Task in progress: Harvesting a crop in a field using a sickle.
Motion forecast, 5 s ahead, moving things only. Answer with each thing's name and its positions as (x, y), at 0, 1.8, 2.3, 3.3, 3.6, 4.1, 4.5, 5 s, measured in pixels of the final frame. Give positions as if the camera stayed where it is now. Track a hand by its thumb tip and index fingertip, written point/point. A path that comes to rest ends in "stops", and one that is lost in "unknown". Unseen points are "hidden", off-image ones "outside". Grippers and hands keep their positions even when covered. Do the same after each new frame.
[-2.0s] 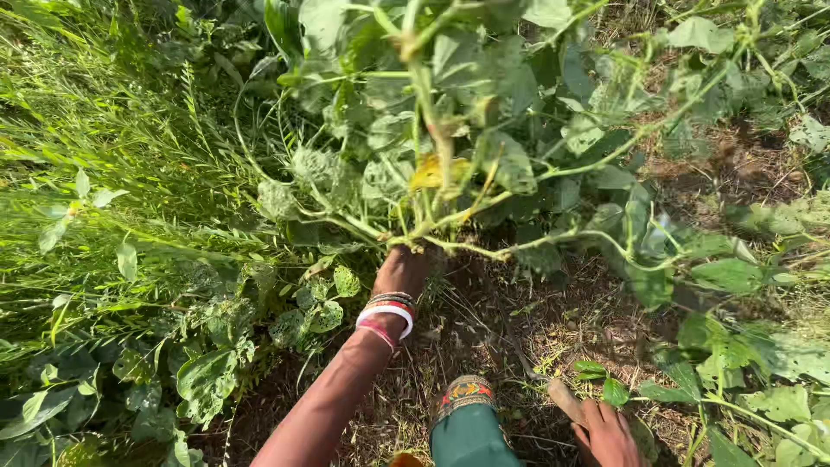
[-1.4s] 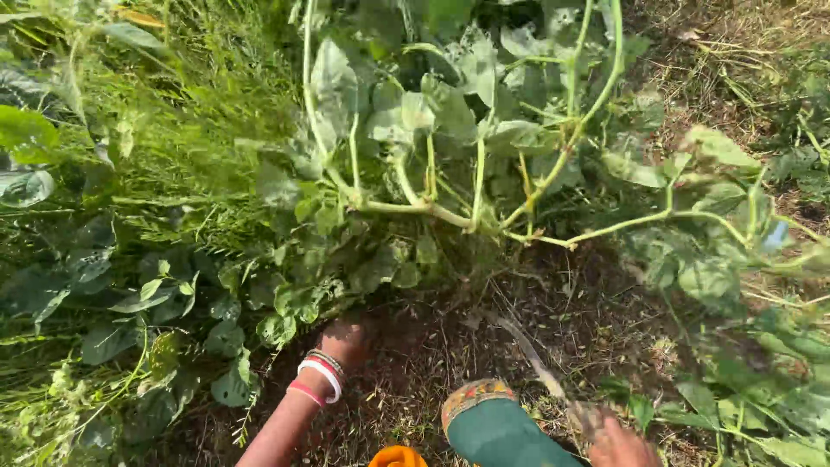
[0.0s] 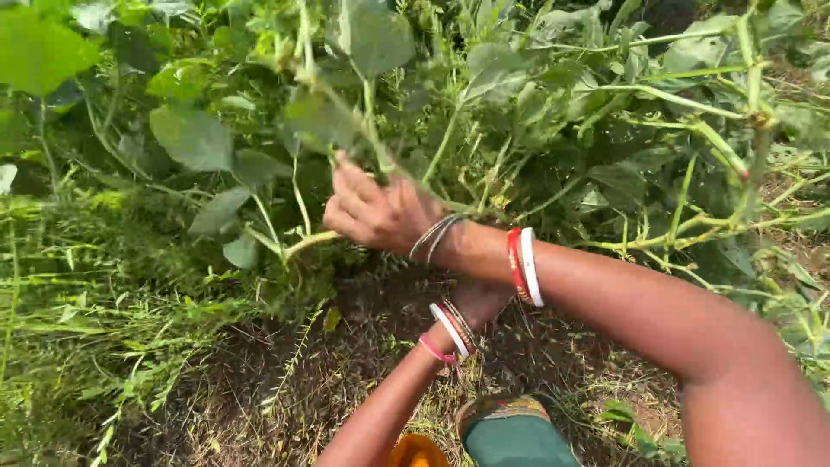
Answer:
sickle with wooden handle: hidden hidden hidden (529, 346) (494, 307) (477, 387) (474, 358) (460, 350)
broad-leaved plant with thick branching stems: (415, 149) (652, 139) (594, 212) stops
left hand: (517, 282)/(508, 252) (456, 88)/(498, 52) (282, 389)/(296, 376) (333, 368)/(337, 358) (362, 388)/(386, 366) (399, 344)/(401, 342) (431, 302)/(429, 303) (441, 287)/(437, 278)
right hand: (346, 209)/(339, 198) (591, 96)/(630, 40) (539, 394)/(545, 371) (564, 403)/(556, 359) (498, 353)/(504, 321) (490, 423)/(480, 423) (491, 375)/(472, 378) (455, 362)/(449, 361)

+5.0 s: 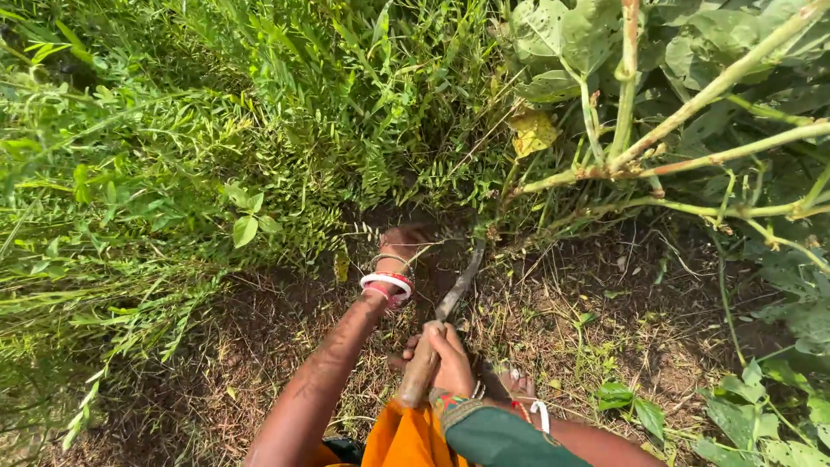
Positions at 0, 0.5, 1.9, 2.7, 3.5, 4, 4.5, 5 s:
sickle with wooden handle: (441, 315) (455, 295) (460, 269) (467, 320) (475, 304) (475, 307) (444, 293) (450, 320)
bunch of thin green crop stalks: (415, 149) (441, 156) (404, 141) (420, 160) (223, 83) (356, 157) (389, 138) (415, 142)
left hand: (427, 241)/(423, 231) (473, 231)/(456, 208) (423, 213)/(414, 207) (437, 234)/(442, 219) (243, 149)/(242, 154) (392, 238)/(370, 230) (417, 214)/(412, 208) (434, 239)/(434, 233)
right hand: (435, 329)/(428, 326) (451, 306)/(452, 300) (451, 286)/(457, 287) (461, 356)/(467, 343) (472, 336)/(479, 320) (473, 345)/(482, 315) (437, 329)/(449, 284) (456, 374)/(458, 319)

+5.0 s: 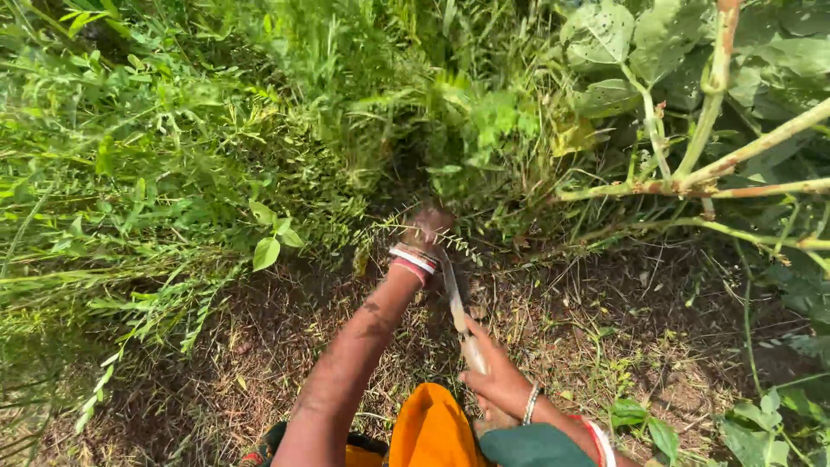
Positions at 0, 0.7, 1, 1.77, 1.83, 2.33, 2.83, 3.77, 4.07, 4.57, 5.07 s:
sickle with wooden handle: (459, 318) (460, 303) (469, 307) (484, 290) (490, 280) (488, 247) (482, 231) (494, 255) (482, 214) (477, 204) (459, 213)
bunch of thin green crop stalks: (434, 136) (323, 140) (332, 138) (358, 127) (381, 139) (459, 95) (475, 72) (368, 95) (391, 77) (399, 80) (454, 92)
left hand: (446, 236)/(446, 230) (340, 220)/(312, 213) (349, 223)/(353, 211) (379, 203)/(369, 205) (406, 232)/(380, 221) (407, 190)/(412, 177) (457, 145)/(456, 140) (371, 170)/(367, 162) (407, 162)/(386, 159) (408, 159)/(398, 155) (437, 176)/(435, 169)
right hand: (462, 372)/(467, 317) (465, 357)/(474, 316) (470, 361)/(482, 317) (494, 319)/(485, 313) (489, 313)/(483, 306) (474, 285)/(477, 273) (476, 283)/(493, 242) (486, 298)/(498, 267) (473, 259)/(483, 245) (478, 255)/(489, 238) (472, 255)/(469, 233)

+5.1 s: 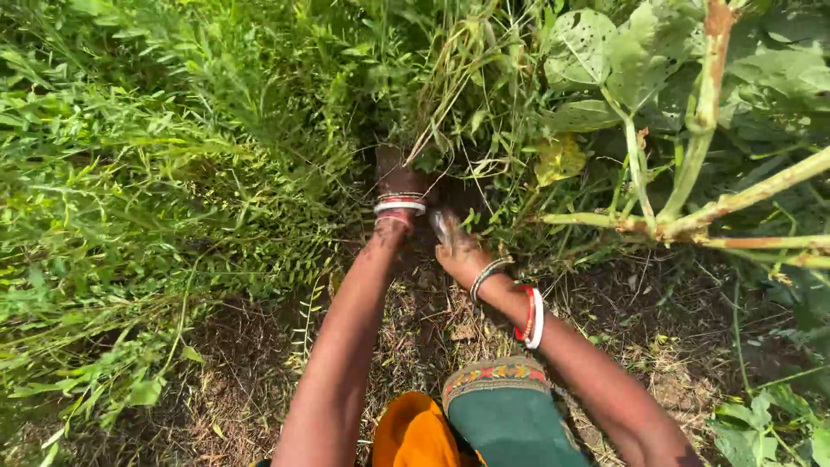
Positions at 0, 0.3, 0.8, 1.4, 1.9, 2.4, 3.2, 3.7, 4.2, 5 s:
sickle with wooden handle: (438, 218) (455, 342) (456, 333) (463, 320) (432, 326) (418, 323) (478, 328) (475, 247) (421, 256) (460, 292)
bunch of thin green crop stalks: (428, 97) (413, 130) (216, 155) (294, 185) (314, 178) (365, 161) (184, 167) (323, 160) (365, 106) (306, 141)
left hand: (417, 181)/(414, 174) (418, 215)/(409, 208) (269, 241)/(271, 244) (335, 277)/(333, 279) (349, 257)/(324, 258) (377, 265)/(367, 252) (263, 244)/(248, 239) (353, 236)/(329, 237) (378, 185)/(363, 175) (306, 250)/(294, 239)
right hand: (453, 259)/(449, 237) (474, 406)/(476, 352) (466, 388)/(472, 346) (475, 380)/(487, 341) (452, 379)/(454, 336) (437, 373)/(437, 324) (494, 389)/(502, 337) (483, 299)/(493, 264) (434, 309)/(443, 265) (484, 331)/(482, 281)

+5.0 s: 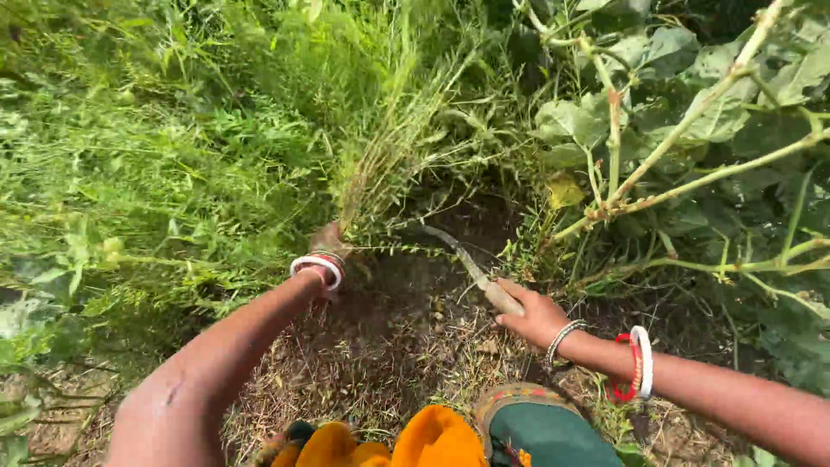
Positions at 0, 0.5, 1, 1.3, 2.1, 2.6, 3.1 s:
sickle with wooden handle: (481, 282) (433, 279) (426, 276) (432, 272) (459, 291) (434, 294) (430, 325)
bunch of thin green crop stalks: (370, 156) (390, 156) (423, 162) (427, 160) (395, 196) (399, 165) (398, 171)
left hand: (354, 243)/(345, 233) (391, 236)/(380, 226) (406, 237)/(397, 229) (408, 240)/(401, 231) (379, 273)/(377, 268) (399, 242)/(395, 246) (395, 248)/(391, 244)
right hand: (499, 316)/(500, 276) (450, 319)/(455, 277) (442, 316)/(442, 274) (447, 311)/(448, 271) (479, 338)/(482, 294) (449, 343)/(450, 295) (454, 372)/(444, 317)

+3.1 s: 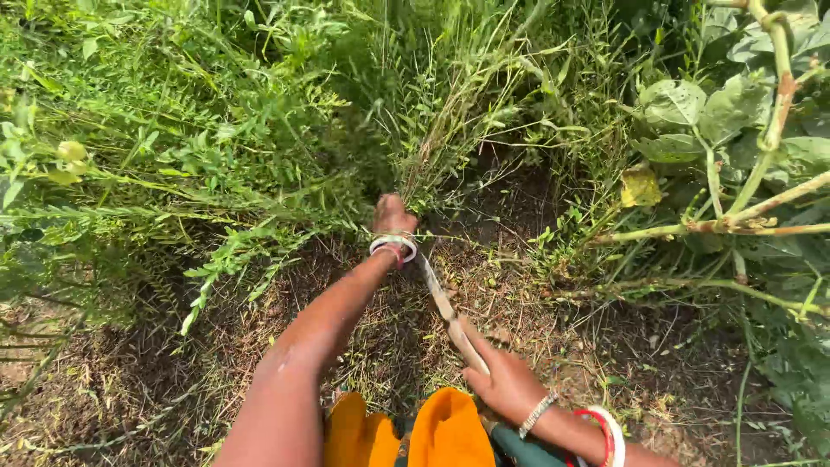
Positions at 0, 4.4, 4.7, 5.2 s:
sickle with wooden handle: (446, 311) (449, 279) (449, 279) (447, 298)
bunch of thin green crop stalks: (428, 136) (362, 127) (361, 133) (356, 182)
left hand: (410, 218)/(406, 213) (342, 208)/(331, 209) (344, 210)/(333, 210) (328, 274)/(323, 269)

